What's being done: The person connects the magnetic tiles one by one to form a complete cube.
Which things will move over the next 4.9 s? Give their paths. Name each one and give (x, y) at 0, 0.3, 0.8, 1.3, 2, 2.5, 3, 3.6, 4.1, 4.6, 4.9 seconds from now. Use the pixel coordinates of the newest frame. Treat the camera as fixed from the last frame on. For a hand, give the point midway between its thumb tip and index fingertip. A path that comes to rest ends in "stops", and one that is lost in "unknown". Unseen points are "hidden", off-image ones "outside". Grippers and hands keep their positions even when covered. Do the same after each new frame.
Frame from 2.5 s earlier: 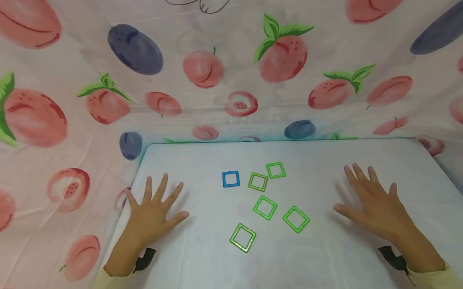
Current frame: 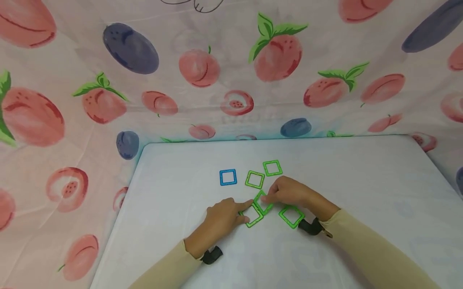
green square magnetic tile: (251, 215) (251, 215) (251, 216) (252, 213) (253, 211) (260, 212) stops
green square magnetic tile: (292, 215) (292, 215) (292, 215) (292, 215) (292, 215) (292, 215) (292, 215) (292, 212) (290, 208) (277, 199) (270, 201)
left hand: (252, 211) (252, 211) (252, 211) (253, 209) (253, 193) (253, 202) (253, 207) stops
right hand: (268, 203) (266, 205) (263, 208) (264, 208) (262, 203) (260, 198) (288, 198) (298, 209) (296, 207) (280, 202) (273, 203)

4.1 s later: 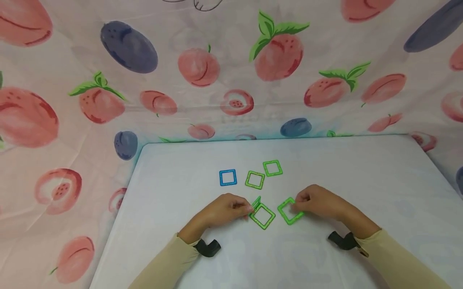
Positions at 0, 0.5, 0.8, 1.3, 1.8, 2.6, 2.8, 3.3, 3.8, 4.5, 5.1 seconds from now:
green square magnetic tile: (256, 205) (256, 205) (256, 204) (256, 204) (257, 204) (250, 217) (251, 219) stops
green square magnetic tile: (290, 211) (277, 202) (270, 204) (268, 203) (268, 202) (257, 207) stops
green magnetic tile with red back: (255, 180) (255, 180) (255, 180) (255, 180) (255, 180) (255, 180) (255, 180) (254, 182) (274, 189) (273, 202) (270, 211)
right hand: (297, 210) (280, 204) (273, 205) (271, 206) (277, 208) (264, 204) (263, 203) (257, 190) (277, 200) (277, 211) (273, 213)

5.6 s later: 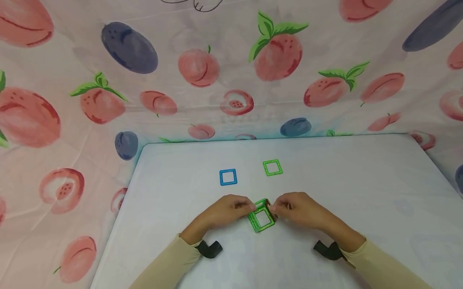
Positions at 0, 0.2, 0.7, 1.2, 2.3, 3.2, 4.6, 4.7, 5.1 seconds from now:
green square magnetic tile: (253, 221) (254, 221) (253, 221) (253, 221) (253, 223) (261, 225) stops
green square magnetic tile: (258, 206) (259, 205) (258, 205) (258, 205) (257, 207) (252, 213) stops
green magnetic tile with red back: (271, 210) (270, 210) (270, 210) (271, 211) (269, 211) (262, 205) stops
green square magnetic tile: (273, 167) (273, 167) (273, 167) (273, 167) (286, 206) (280, 214) (274, 213) stops
left hand: (256, 210) (257, 210) (257, 209) (256, 209) (253, 213) (254, 222) (256, 204) (255, 205) (253, 208)
right hand: (273, 212) (274, 214) (273, 209) (275, 177) (286, 206) (279, 213) (271, 214) stops

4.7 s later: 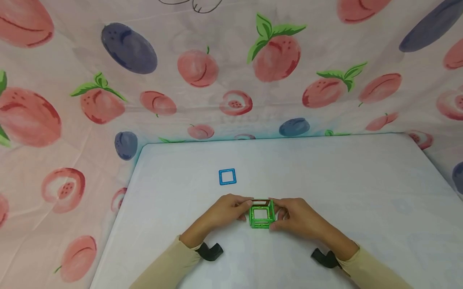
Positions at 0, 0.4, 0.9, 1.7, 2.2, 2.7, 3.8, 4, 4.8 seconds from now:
blue square magnetic tile: (227, 177) (227, 177) (227, 177) (260, 181) (258, 196) (251, 209) (259, 209) stops
left hand: (254, 204) (252, 207) (254, 205) (254, 206) (251, 204) (249, 203) (254, 222) (256, 222) (257, 227)
right hand: (269, 213) (268, 214) (264, 186) (264, 189) (263, 207) (258, 220) (267, 212) stops

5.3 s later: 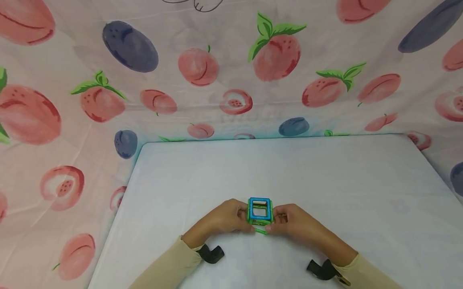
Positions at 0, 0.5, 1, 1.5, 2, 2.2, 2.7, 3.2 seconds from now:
left hand: (254, 227) (251, 226) (252, 226) (252, 214) stops
right hand: (268, 224) (267, 225) (267, 218) (267, 193) (263, 201) (263, 202) (271, 202) (271, 215)

